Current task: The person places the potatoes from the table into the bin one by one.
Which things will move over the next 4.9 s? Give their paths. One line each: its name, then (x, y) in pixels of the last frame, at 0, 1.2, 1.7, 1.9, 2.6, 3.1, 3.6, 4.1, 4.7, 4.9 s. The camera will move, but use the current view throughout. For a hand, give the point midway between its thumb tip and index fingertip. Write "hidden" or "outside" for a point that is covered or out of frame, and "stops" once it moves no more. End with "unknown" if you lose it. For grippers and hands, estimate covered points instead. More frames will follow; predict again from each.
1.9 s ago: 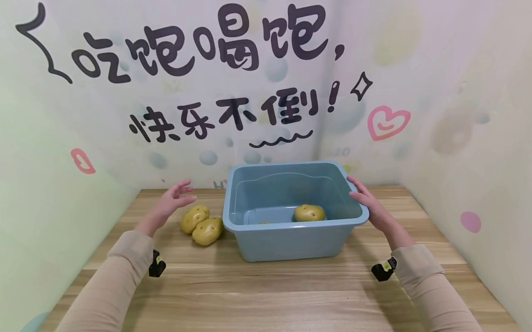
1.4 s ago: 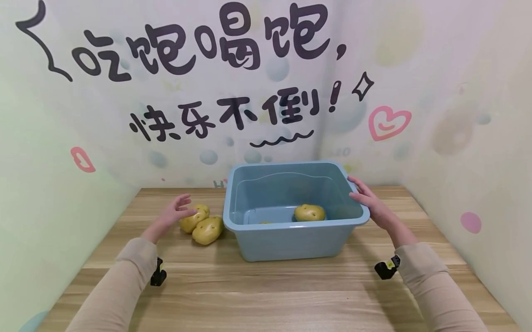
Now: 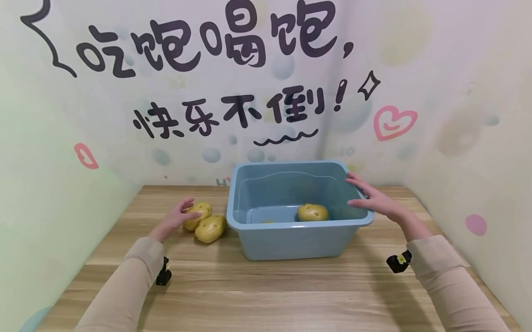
yellow potato: (198, 215) (198, 214) (199, 213) (198, 213) (199, 213) (197, 212) (194, 210) (195, 201) (194, 198) (193, 197)
left hand: (197, 206) (199, 209) (200, 209) (199, 210) (199, 210) (198, 209) (195, 207) (196, 200) (196, 195) (195, 194)

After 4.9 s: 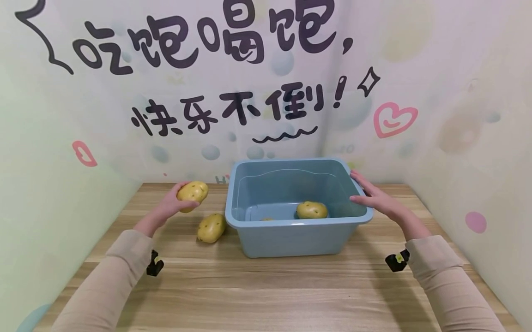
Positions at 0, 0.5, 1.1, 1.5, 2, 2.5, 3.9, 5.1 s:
yellow potato: (192, 195) (191, 190) (190, 183) (192, 178) (201, 170) (210, 166) (240, 153) (269, 152)
left hand: (193, 192) (192, 187) (192, 181) (194, 175) (203, 168) (212, 164) (241, 152) (267, 150)

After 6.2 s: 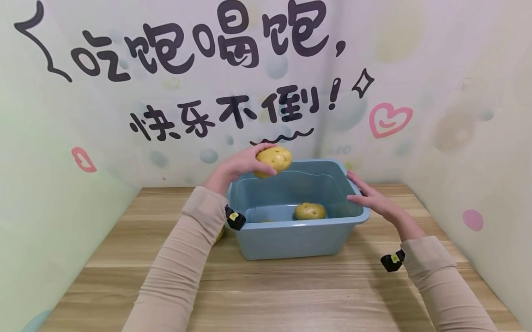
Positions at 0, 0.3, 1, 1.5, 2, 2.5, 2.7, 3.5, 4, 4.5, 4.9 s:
yellow potato: (274, 160) (276, 160) (266, 216) stops
yellow potato: (220, 234) (220, 234) (220, 234) (220, 234) (220, 234) (220, 234) (220, 234) (220, 234) (220, 234) (199, 231) (193, 229)
left hand: (276, 160) (279, 159) (282, 157) (270, 153) (231, 158) (213, 176) (210, 181) (206, 209) (209, 220) (213, 226) (209, 225)

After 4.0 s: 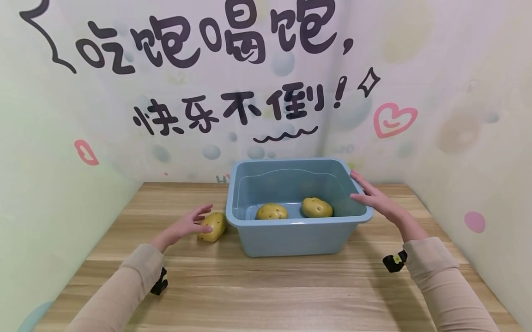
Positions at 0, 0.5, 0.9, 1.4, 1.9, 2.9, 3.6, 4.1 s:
yellow potato: (213, 227) (212, 224) (206, 223) (200, 222) (198, 221) (205, 219) (203, 218) (198, 209)
left hand: (211, 216) (215, 222) (211, 221) (203, 221) (205, 220) (209, 219) (206, 216) (201, 208)

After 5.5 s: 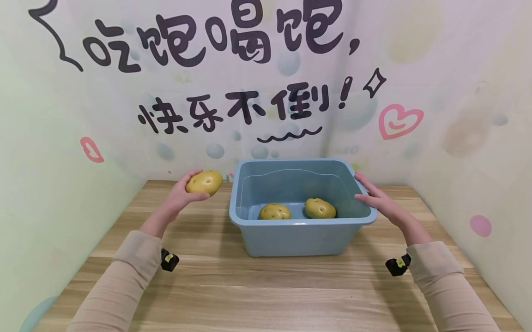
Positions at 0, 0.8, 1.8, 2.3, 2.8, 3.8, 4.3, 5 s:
yellow potato: (204, 184) (205, 175) (216, 164) (223, 155) (233, 148) (260, 143) (276, 148) (285, 154)
left hand: (204, 182) (205, 173) (217, 162) (225, 154) (233, 146) (261, 142) (277, 147) (285, 153)

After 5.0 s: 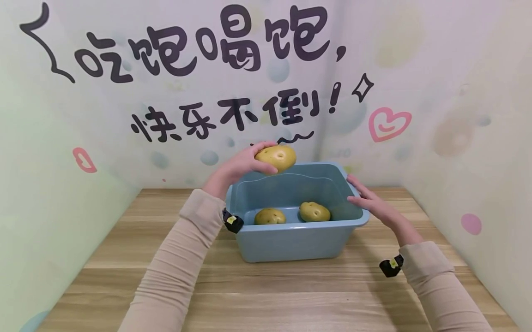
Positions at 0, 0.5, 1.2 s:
yellow potato: (276, 159) (278, 167) (296, 214)

